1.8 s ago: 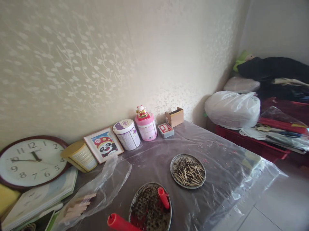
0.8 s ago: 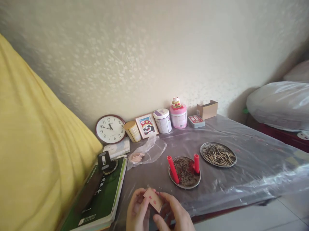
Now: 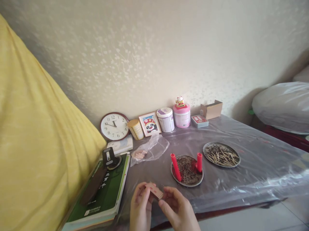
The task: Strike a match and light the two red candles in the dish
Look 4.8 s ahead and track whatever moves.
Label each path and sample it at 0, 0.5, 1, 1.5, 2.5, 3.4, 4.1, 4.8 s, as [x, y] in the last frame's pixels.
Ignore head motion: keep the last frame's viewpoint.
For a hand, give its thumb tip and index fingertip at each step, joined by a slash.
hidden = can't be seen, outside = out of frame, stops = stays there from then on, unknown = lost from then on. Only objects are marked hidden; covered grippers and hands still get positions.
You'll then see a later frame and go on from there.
left hand: [149, 187]/[148, 186] [149, 187]/[149, 185] [155, 189]/[155, 185] [157, 187]/[156, 189] [155, 187]/[154, 184] [156, 187]/[155, 185] [148, 183]/[150, 186] [155, 186]/[159, 187]
right hand: [161, 201]/[161, 192] [161, 196]/[161, 189] [164, 192]/[163, 189] [165, 192]/[163, 188] [170, 193]/[163, 194] [170, 192]/[166, 198] [173, 189]/[170, 193] [167, 188]/[167, 192]

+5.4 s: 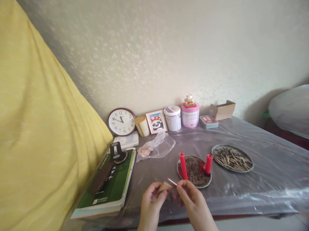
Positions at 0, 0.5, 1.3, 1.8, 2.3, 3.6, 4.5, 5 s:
small brown matchbox: [165, 189] [168, 188] [159, 184] [162, 185] [163, 186] [171, 193] stops
wooden matchstick: [173, 182] [171, 185] [175, 181] [175, 189] [176, 189] [177, 195] [175, 197] [175, 198]
left hand: [167, 190]/[166, 189] [165, 189]/[168, 185] [156, 183]/[158, 181] [154, 183]/[159, 179] [157, 185]/[161, 181] [167, 196]/[172, 188] stops
right hand: [177, 184]/[176, 189] [176, 186]/[175, 190] [180, 183]/[180, 188] [182, 190]/[180, 195] [183, 191]/[181, 194] [178, 187]/[178, 196] stops

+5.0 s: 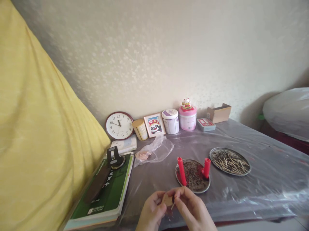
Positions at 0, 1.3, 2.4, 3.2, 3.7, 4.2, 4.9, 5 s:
small brown matchbox: [168, 200] [164, 197] [135, 182] stops
wooden matchstick: [173, 204] [175, 196] [177, 185] [176, 187] [176, 188] [176, 188] [175, 186] [176, 185]
left hand: [163, 204]/[168, 195] [159, 203]/[166, 193] [130, 183]/[135, 181] stops
right hand: [175, 195]/[174, 202] [178, 197]/[177, 199] [184, 184]/[182, 192] [182, 185]/[180, 190] [181, 188]/[178, 190] [181, 189]/[177, 189] [180, 187]/[176, 187] [180, 186]/[176, 186]

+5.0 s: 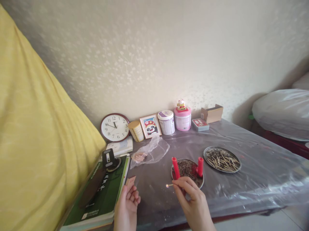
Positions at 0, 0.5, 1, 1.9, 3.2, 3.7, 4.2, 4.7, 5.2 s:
wooden matchstick: [170, 185] [171, 179] [177, 171] [179, 158] [201, 157] [207, 159] stops
right hand: [175, 185]/[171, 186] [176, 178]/[174, 180] [184, 169]/[181, 171] [185, 161]/[186, 163] [208, 160]/[207, 162] [214, 162]/[213, 164] stops

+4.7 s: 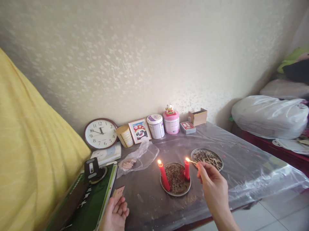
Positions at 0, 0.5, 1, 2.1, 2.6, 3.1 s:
wooden matchstick: [192, 162] [192, 162] [214, 156] [216, 163] hidden hidden
left hand: [115, 194]/[119, 197] [114, 194]/[119, 197] [114, 194]/[118, 199] [117, 194]/[121, 198] [116, 194]/[121, 198] [119, 198]/[125, 195]
right hand: [197, 164]/[197, 166] [197, 164]/[196, 166] [225, 159]/[220, 163] [218, 166]/[217, 167] [216, 167]/[214, 167] [212, 172]/[211, 170]

